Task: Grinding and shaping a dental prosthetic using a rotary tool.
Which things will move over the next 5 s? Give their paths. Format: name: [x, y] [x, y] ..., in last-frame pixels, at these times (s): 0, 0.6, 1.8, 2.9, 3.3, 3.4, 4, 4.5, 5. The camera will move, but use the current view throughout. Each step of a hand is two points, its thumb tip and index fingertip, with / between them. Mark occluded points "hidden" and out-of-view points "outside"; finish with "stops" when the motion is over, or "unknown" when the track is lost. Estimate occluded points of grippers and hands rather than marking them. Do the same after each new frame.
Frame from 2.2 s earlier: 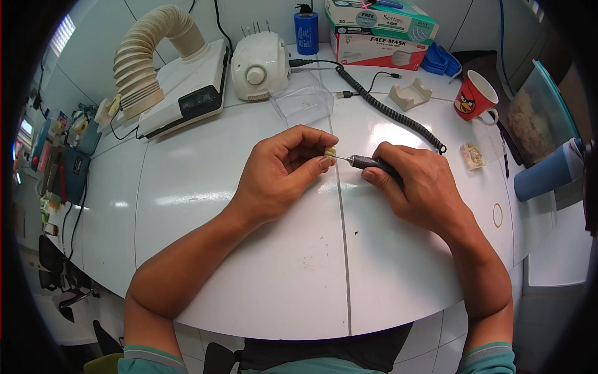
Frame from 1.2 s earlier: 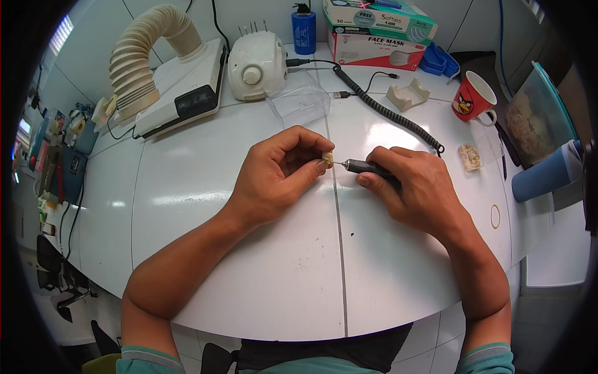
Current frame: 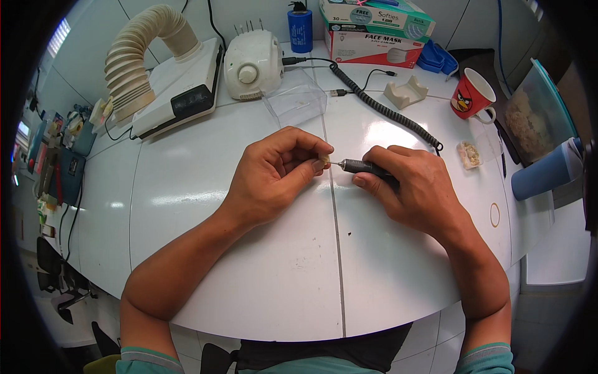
left hand: [320, 167]/[326, 150] [320, 161]/[329, 149] [324, 170]/[323, 157] [320, 169]/[321, 159] [319, 169]/[320, 159] [318, 168]/[318, 158] [313, 159]/[316, 152] [314, 159]/[312, 151] [318, 167]/[317, 156]

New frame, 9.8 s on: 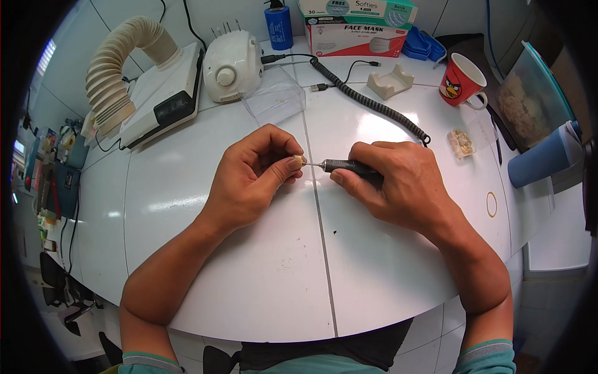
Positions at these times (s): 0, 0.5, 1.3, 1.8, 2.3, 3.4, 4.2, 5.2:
small ivory dental prosthetic: [300, 160] [301, 162] [303, 163] [307, 172] [307, 180] stops
dark gray corded rotary handpiece: [353, 167] [353, 169] [353, 170] [359, 177] [364, 182] stops
left hand: [300, 162]/[297, 153] [299, 162]/[298, 157] [299, 163]/[302, 155] [296, 184]/[299, 174] [298, 193]/[297, 182] [299, 194]/[291, 189] [301, 191]/[300, 179] [299, 191]/[302, 174]
right hand: [338, 178]/[364, 175] [338, 179]/[363, 176] [338, 180]/[363, 176] [346, 187]/[370, 181] [353, 192]/[377, 184] [352, 196]/[377, 186] stops

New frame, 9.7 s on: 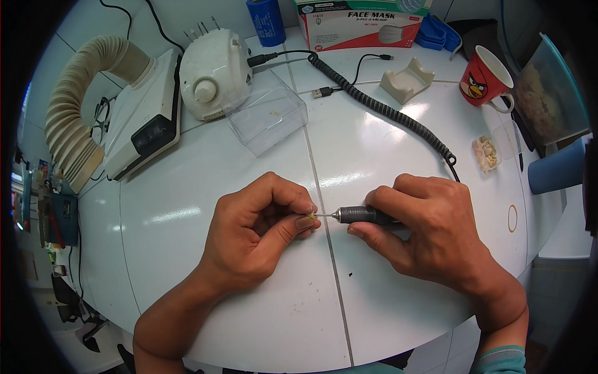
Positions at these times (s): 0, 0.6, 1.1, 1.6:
left hand: [305, 219]/[303, 210] [308, 225]/[306, 215] [312, 229]/[324, 204] [307, 229]/[307, 217]

